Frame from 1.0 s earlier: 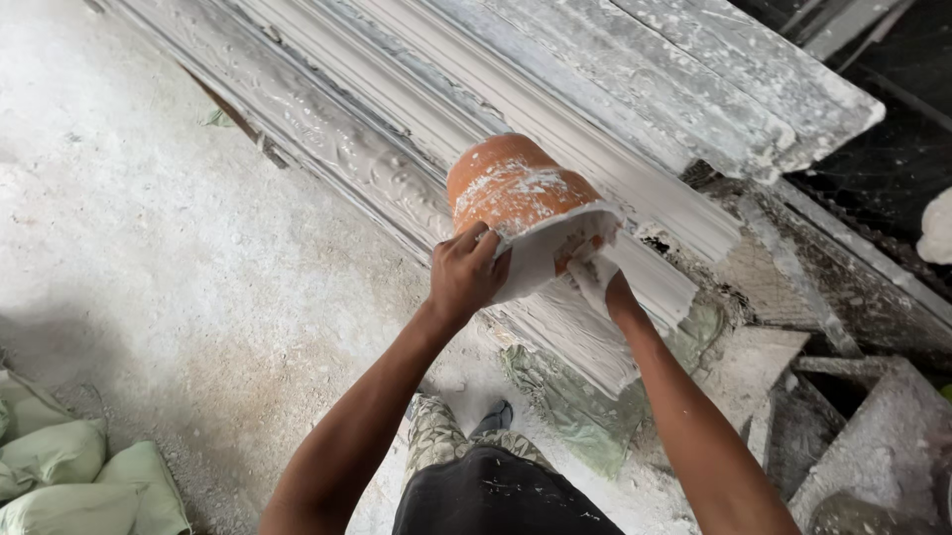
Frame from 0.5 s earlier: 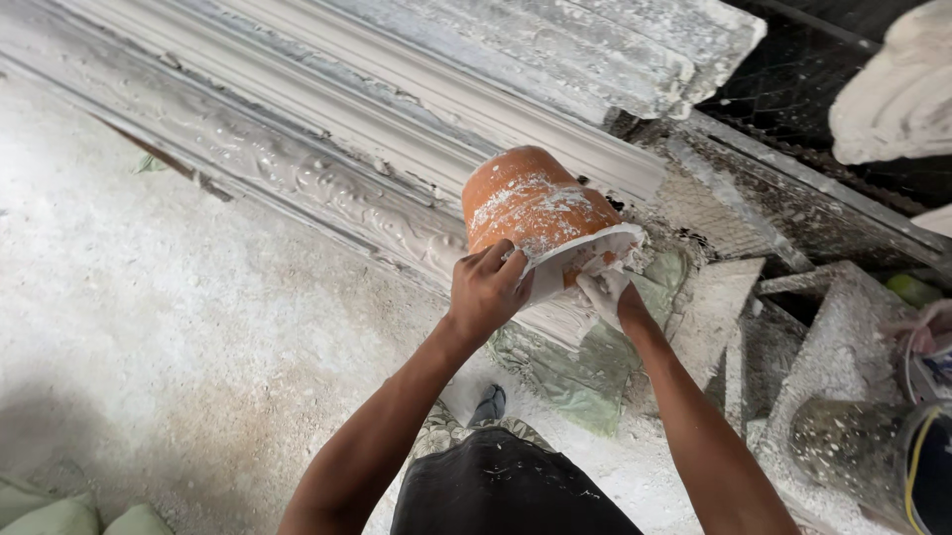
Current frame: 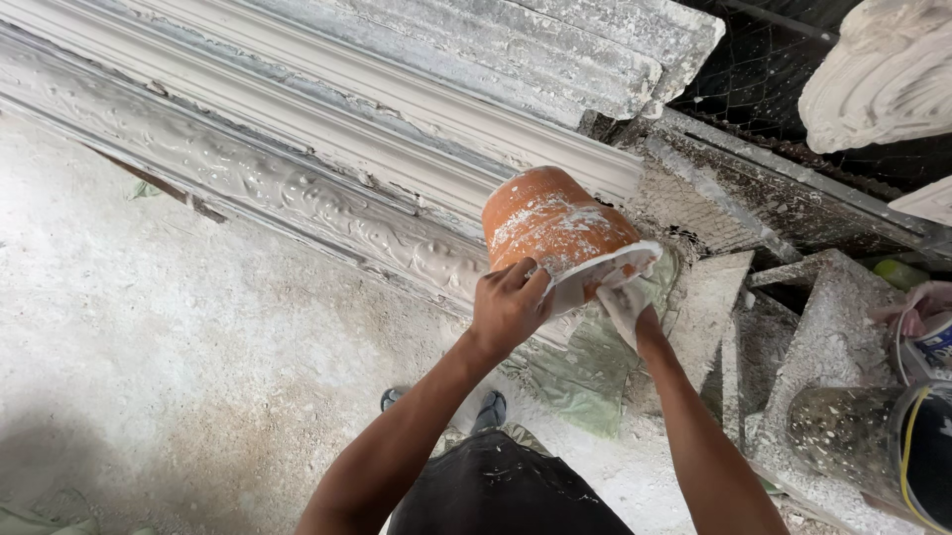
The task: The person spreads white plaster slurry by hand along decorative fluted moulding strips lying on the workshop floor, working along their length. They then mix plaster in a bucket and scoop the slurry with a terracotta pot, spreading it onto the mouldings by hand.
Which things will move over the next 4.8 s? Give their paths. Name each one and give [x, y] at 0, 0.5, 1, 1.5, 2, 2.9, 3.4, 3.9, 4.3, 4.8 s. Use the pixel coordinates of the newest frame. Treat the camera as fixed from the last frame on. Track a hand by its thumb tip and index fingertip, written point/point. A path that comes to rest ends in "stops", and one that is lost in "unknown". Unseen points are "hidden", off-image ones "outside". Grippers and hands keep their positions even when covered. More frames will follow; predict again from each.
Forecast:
orange plaster-spattered bucket: [564, 242] [509, 220] [360, 178] [206, 113] [68, 57] outside outside outside outside outside
left hand: [549, 287]/[539, 287] [499, 285]/[490, 289] [375, 254]/[359, 262] [225, 192]/[207, 195] [88, 117]/[66, 119] outside outside outside outside outside
right hand: [596, 290]/[595, 297] [556, 263]/[554, 277] [444, 224]/[444, 216] [357, 185]/[368, 178] [261, 126]/[274, 143] [178, 94]/[161, 94] outside [47, 123]/[61, 121] [31, 83]/[37, 70] [85, 93]/[92, 91]

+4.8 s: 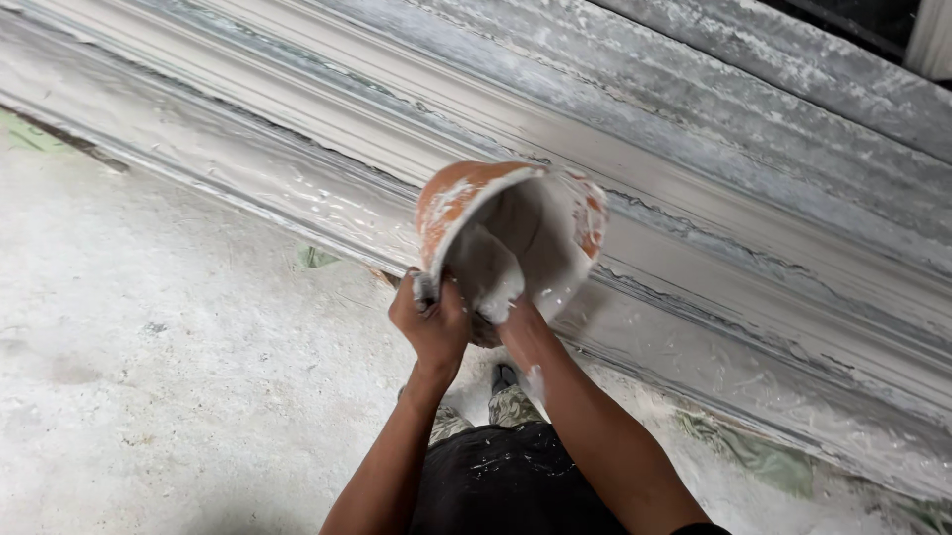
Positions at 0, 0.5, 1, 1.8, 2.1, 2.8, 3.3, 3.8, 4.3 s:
orange plaster-spattered bucket: [510, 248] [395, 206] [194, 236] outside outside outside outside outside outside
left hand: [443, 274]/[438, 283] [332, 259]/[331, 261] [136, 311]/[144, 321] outside outside outside outside outside outside
right hand: [474, 247]/[462, 236] [595, 269]/[580, 268] [431, 198]/[431, 209] [139, 74]/[152, 93] [35, 58]/[58, 79] outside outside outside outside

